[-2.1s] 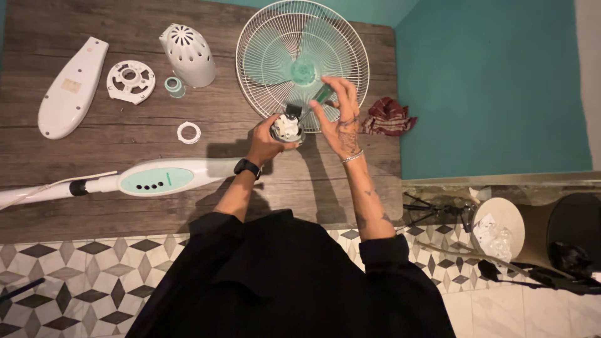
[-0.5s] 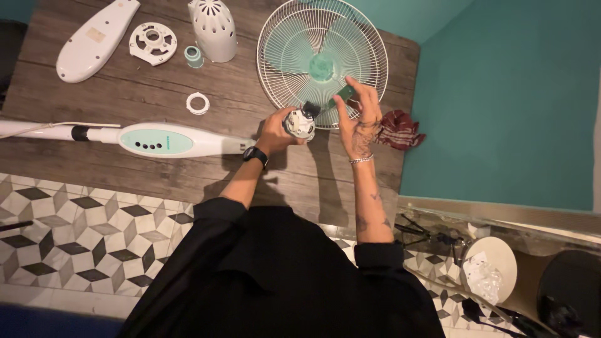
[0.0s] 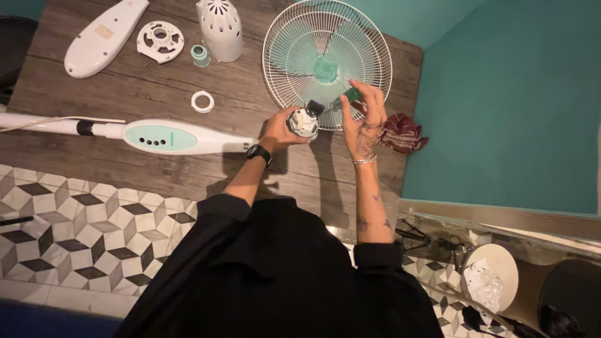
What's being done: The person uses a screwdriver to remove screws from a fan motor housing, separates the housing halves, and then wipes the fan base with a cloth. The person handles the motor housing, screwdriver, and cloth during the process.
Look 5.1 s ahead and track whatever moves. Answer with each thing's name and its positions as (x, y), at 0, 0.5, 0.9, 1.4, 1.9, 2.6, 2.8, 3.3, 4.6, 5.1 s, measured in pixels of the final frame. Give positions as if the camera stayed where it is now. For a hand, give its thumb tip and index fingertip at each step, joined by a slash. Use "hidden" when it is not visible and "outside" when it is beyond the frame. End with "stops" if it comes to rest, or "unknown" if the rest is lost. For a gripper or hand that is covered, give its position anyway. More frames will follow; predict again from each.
right hand: (343, 98)/(353, 79) (351, 97)/(365, 75) (349, 95)/(359, 77) (351, 97)/(367, 73) (348, 97)/(363, 77) (346, 96)/(364, 81) (347, 97)/(363, 79) (351, 96)/(370, 76) (348, 99)/(365, 82) (343, 100)/(358, 82)

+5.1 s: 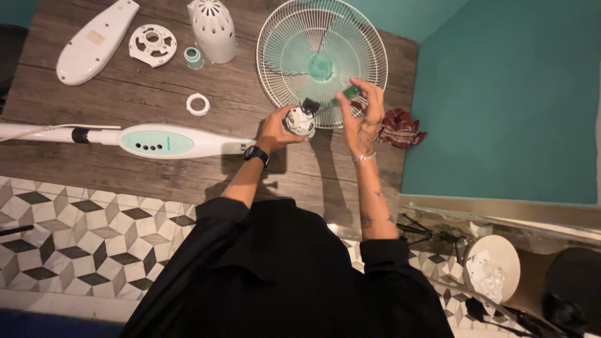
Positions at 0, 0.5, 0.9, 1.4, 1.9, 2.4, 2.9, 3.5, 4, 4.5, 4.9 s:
green-handled screwdriver: (344, 96) (345, 92) (342, 95) (346, 95) (374, 93) (353, 118) (346, 117) (343, 117) stops
right hand: (338, 98)/(353, 80) (342, 93)/(353, 71) (341, 95)/(350, 77) (346, 95)/(357, 72) (366, 94)/(385, 72) (350, 118)/(374, 107) (344, 116)/(366, 105) (340, 117)/(362, 105) stops

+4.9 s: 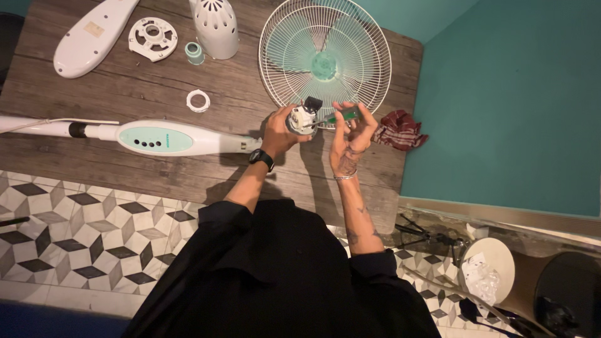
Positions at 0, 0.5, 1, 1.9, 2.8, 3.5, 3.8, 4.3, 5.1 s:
fan motor with black capacitor: (303, 118) (302, 119) (302, 119) (306, 118) (303, 118) (311, 126) (312, 127) (313, 126) (308, 123)
green-handled screwdriver: (341, 115) (324, 115) (326, 113) (335, 114) (336, 107) (346, 112) (338, 114) (346, 112) (344, 113)
left hand: (310, 139)/(295, 106) (310, 139)/(296, 105) (309, 139)/(295, 105) (312, 137)/(298, 106) (310, 136)/(298, 106) (315, 143)/(304, 110) (314, 146)/(306, 113) (314, 143)/(307, 111) (313, 141)/(303, 109)
right hand: (338, 117)/(359, 104) (315, 115)/(336, 104) (322, 109)/(339, 101) (323, 112)/(349, 104) (334, 110)/(352, 93) (347, 109)/(362, 105) (341, 116)/(352, 104) (342, 115)/(358, 101) (341, 114)/(356, 98)

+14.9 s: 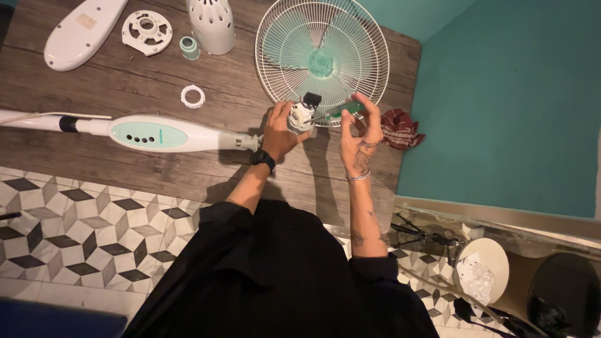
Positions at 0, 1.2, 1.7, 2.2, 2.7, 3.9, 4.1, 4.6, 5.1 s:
fan motor with black capacitor: (302, 115) (307, 117) (314, 124) (313, 124) (310, 122) (306, 118) stops
left hand: (308, 134)/(295, 103) (312, 135)/(306, 107) (316, 143)/(316, 118) (315, 142)/(312, 117) (314, 140)/(309, 111) (310, 136)/(301, 108) stops
right hand: (342, 110)/(358, 92) (343, 106)/(360, 93) (350, 110)/(366, 102) (347, 109)/(368, 104) (348, 109)/(362, 96) (342, 112)/(360, 97) (350, 112)/(364, 95) (348, 111)/(364, 94) (343, 110)/(356, 92)

